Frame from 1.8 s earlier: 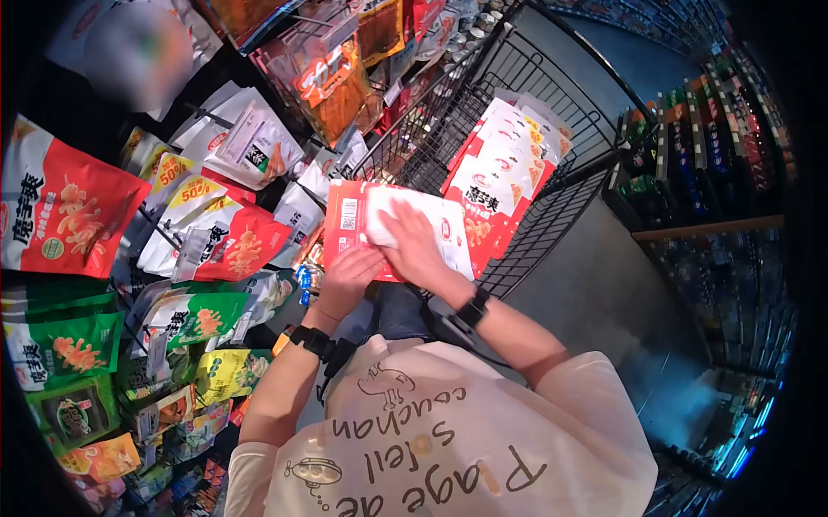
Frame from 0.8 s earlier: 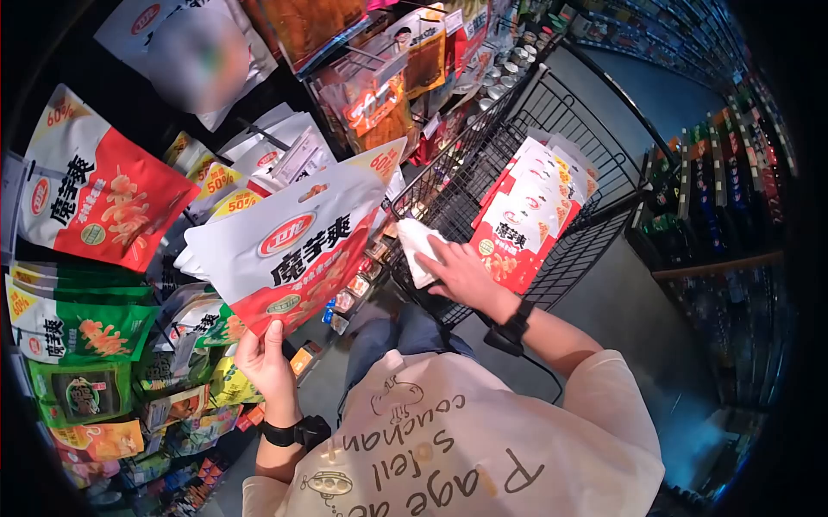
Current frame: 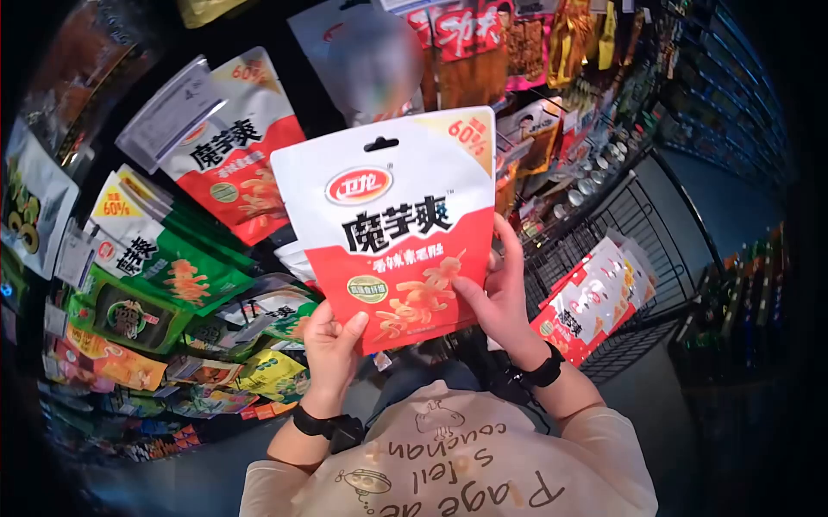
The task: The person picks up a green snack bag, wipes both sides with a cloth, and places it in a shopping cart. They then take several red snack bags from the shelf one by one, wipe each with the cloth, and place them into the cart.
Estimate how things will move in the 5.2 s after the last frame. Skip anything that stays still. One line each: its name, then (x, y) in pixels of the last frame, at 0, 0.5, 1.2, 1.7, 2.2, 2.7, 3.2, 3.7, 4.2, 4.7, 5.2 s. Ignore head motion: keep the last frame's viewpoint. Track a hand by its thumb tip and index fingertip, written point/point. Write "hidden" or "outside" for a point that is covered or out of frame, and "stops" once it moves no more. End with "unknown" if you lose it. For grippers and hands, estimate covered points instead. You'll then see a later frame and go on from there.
white cloth: hidden hidden hidden (523, 317) (523, 317) (523, 317) (523, 317) (582, 288) (671, 277) (697, 316) (683, 273)
red and white snack bag: (395, 233) (306, 196) (248, 174) (254, 163) stops
red and white snack bag: (565, 326) (565, 326) (565, 326) (565, 326) (565, 326) (565, 326) (565, 326) (565, 326) (565, 326) (601, 309) (582, 295)
left hand: (358, 315)/(346, 287) (146, 158)/(132, 89) (137, 149)/(141, 98) (384, 307)/(397, 286) (443, 347)/(455, 335) (426, 380)/(441, 369) (521, 344)/(510, 317) (535, 299)/(536, 287) (614, 288)/(612, 273) (605, 290)/(611, 281) (572, 283)/(569, 278)
right hand: (456, 285)/(490, 215) (388, 215)/(378, 176) (312, 179)/(299, 141) (508, 319)/(516, 291) (525, 383)/(539, 377) (547, 360)/(558, 362) (557, 353)/(567, 352) (595, 338)/(607, 323) (635, 305)/(629, 299) (673, 347)/(676, 345) (651, 302)/(660, 283)

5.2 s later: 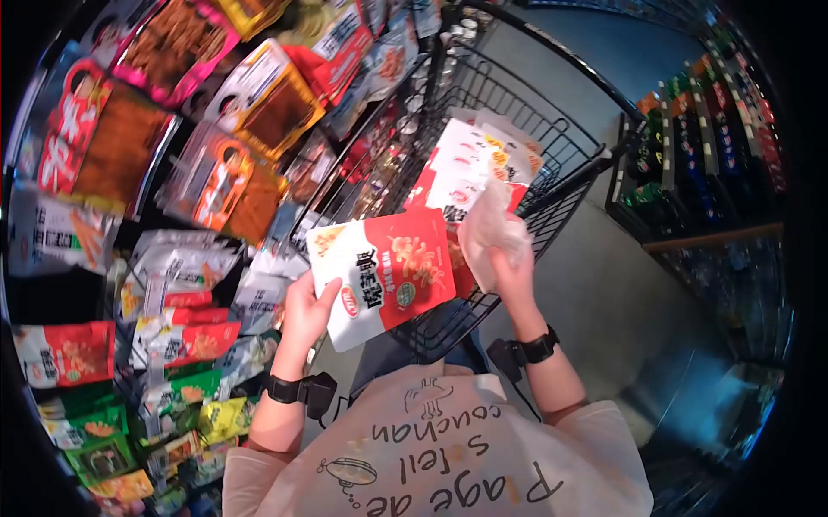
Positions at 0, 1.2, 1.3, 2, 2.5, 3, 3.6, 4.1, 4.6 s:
white cloth: (492, 235) (411, 230) (422, 217) (304, 324) (408, 246) (441, 245) stops
red and white snack bag: (382, 273) (322, 261) (338, 263) (339, 303) (306, 328) (217, 344) (89, 365) (70, 377) (71, 362)
left hand: (338, 281)/(338, 272) (323, 333)/(328, 320) (318, 348)/(322, 338) (303, 363)/(310, 352) (270, 360)/(275, 351) (161, 370)/(148, 366) unknown
right hand: (491, 249)/(502, 214) (429, 230)/(421, 216) (434, 225)/(426, 202) (339, 346)/(301, 328) (426, 255)/(417, 233) (295, 363)/(261, 311) (122, 372)/(114, 353) (96, 387)/(91, 373) (122, 345)/(113, 328)

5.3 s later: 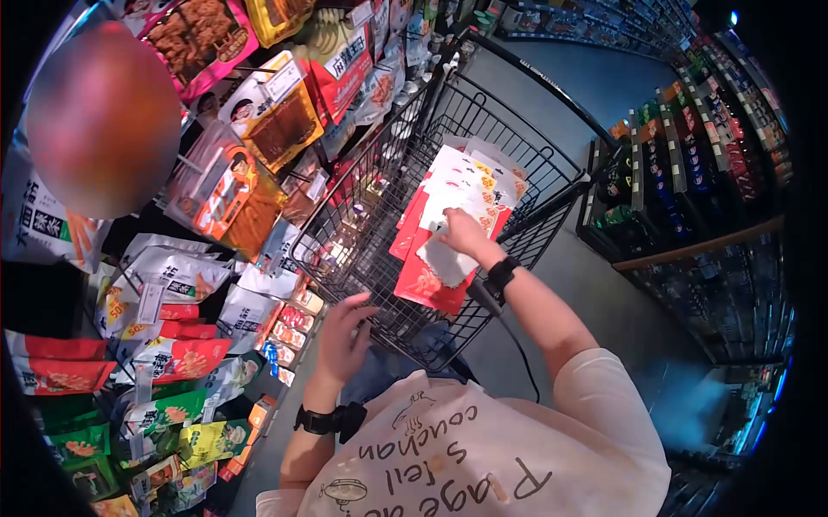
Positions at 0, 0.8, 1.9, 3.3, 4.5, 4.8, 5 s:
white cloth: (448, 257) (448, 240) (368, 357) (369, 295) (363, 287) (351, 289) (342, 328)
red and white snack bag: (441, 260) (440, 253) (339, 261) (341, 335) (347, 333) (345, 339) (352, 329)
left hand: (365, 326)/(374, 311) (349, 328)/(356, 314) (336, 344)/(341, 328) (326, 358)/(320, 345) (342, 373)/(346, 358) (336, 376)/(341, 364) (333, 377)/(339, 363)
right hand: (435, 237)/(443, 214) (456, 232)/(465, 220) (391, 341)/(348, 304) (371, 333)/(362, 309) (383, 334)/(360, 305) (357, 316)/(341, 295) (372, 360)/(347, 352)

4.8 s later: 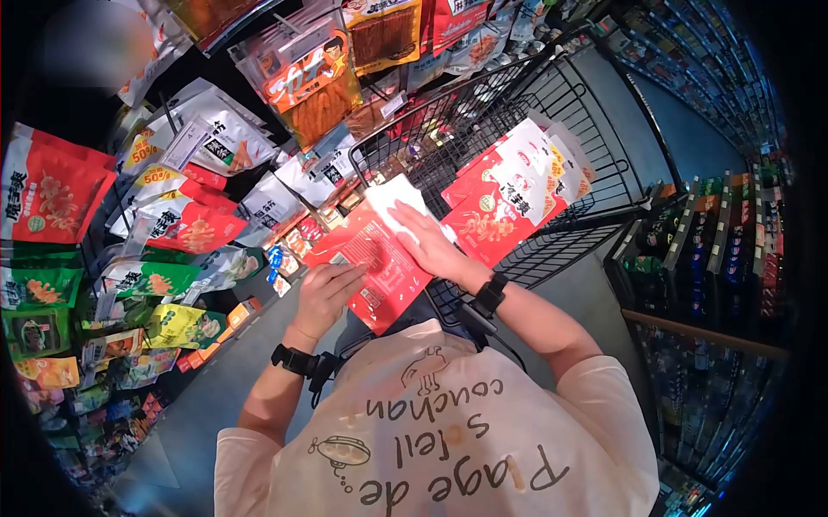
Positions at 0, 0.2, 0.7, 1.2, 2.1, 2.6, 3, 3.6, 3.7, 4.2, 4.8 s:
white cloth: (400, 209) (377, 244) (506, 190) (491, 219) (491, 219) (491, 219) (491, 219) (494, 222) (490, 225) (518, 198) (518, 194)
red and white snack bag: (379, 255) (390, 247) (379, 217) (280, 135) (49, 216) (52, 195) stops
red and white snack bag: (501, 207) (501, 207) (501, 207) (501, 207) (501, 207) (501, 207) (501, 207) (501, 207) (498, 216) (500, 212) (516, 112)
left hand: (353, 292)/(363, 279) (349, 291)/(362, 278) (307, 249)/(311, 237) (259, 259)/(252, 229) unknown
right hand: (399, 237)/(389, 211) (396, 288)/(375, 269) (509, 211)/(513, 196) (318, 231)/(328, 174) (75, 240)/(67, 206) (82, 213)/(82, 188) (272, 219)/(274, 213) (500, 213)/(519, 185) (496, 219)/(514, 194) (525, 196)/(532, 190) (532, 194)/(520, 171)

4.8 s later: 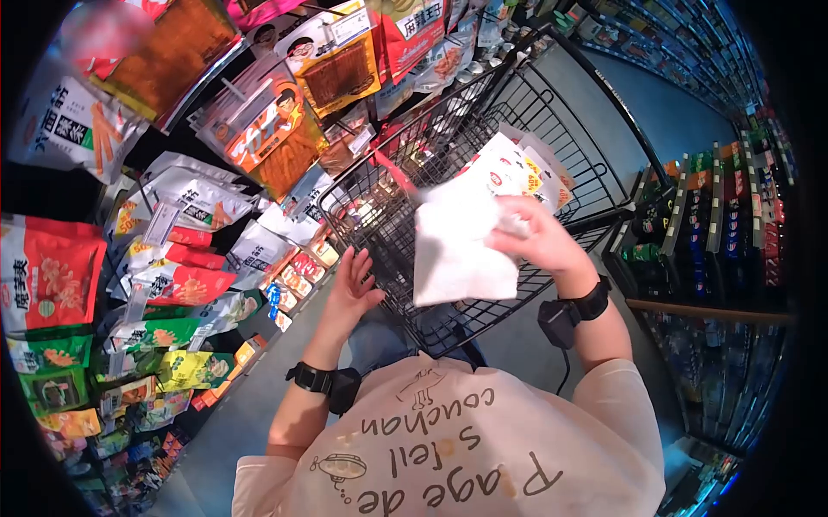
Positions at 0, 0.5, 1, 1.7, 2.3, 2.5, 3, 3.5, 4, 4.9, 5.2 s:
white cloth: (463, 248) (424, 250) (382, 277) (378, 294) (344, 302) (371, 274) (467, 224) (487, 222) stops
red and white snack bag: (420, 196) (363, 274) (347, 295) (336, 267) (363, 295) (354, 302) (315, 218) (175, 226) (76, 289) (49, 284) (49, 284)
left hand: (381, 293)/(351, 247) (326, 310)/(329, 297) (325, 310)/(331, 303) (298, 296)/(308, 284) (328, 337)/(334, 326) (332, 335)/(337, 322) (258, 307)/(260, 288) (175, 340)/(172, 310) unknown
right hand: (485, 239)/(472, 215) (443, 248)/(435, 229) (386, 299)/(381, 282) (390, 320)/(380, 307) (371, 333)/(334, 319) (386, 300)/(359, 280) (459, 249)/(463, 210) (240, 300)/(233, 249) (133, 313)/(117, 280) (144, 300)/(141, 274) (296, 277)/(296, 268)

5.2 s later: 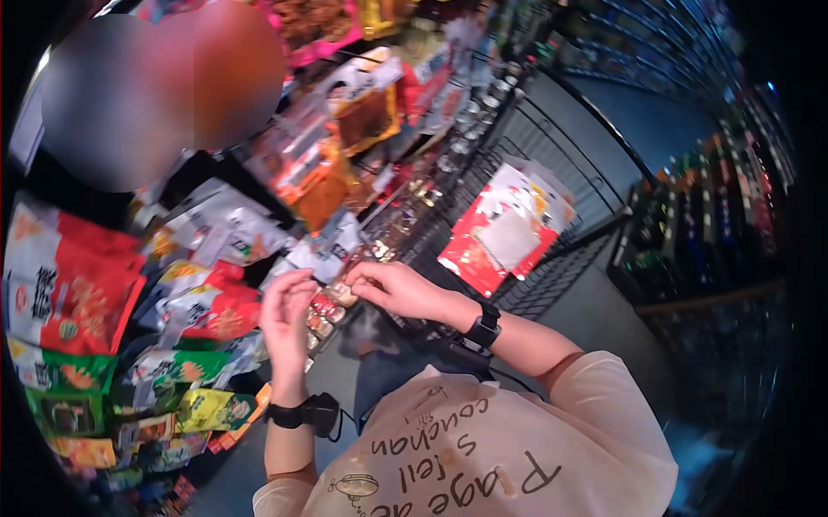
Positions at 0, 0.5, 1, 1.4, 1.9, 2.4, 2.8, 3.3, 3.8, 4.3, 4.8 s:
white cloth: (508, 239) (503, 240) (501, 236) (497, 259) (430, 305) (461, 224) (369, 276) (460, 281) (391, 298) (479, 235) (485, 239)
red and white snack bag: (492, 239) (485, 236) (483, 238) (443, 229) (389, 312) (404, 312) (402, 310) (398, 286) (398, 309) (397, 294) (344, 224)
left hand: (305, 294)/(302, 274) (439, 313)/(446, 298) (439, 310)/(444, 291) (411, 292)/(392, 264) (368, 331)/(361, 317) (357, 319)/(362, 313) (341, 314)/(351, 308) (364, 316)/(364, 302) (393, 365)/(400, 353) (330, 337)/(332, 328) (302, 329)/(294, 303)
right hand: (357, 290)/(355, 284) (512, 230)/(522, 209) (510, 226)/(513, 218) (515, 229)/(493, 211) (447, 290)/(447, 254) (469, 261)/(482, 257) (378, 318)/(365, 301) (487, 265)/(477, 260) (409, 331)/(400, 321) (498, 226)/(501, 228) (424, 319)/(402, 262)

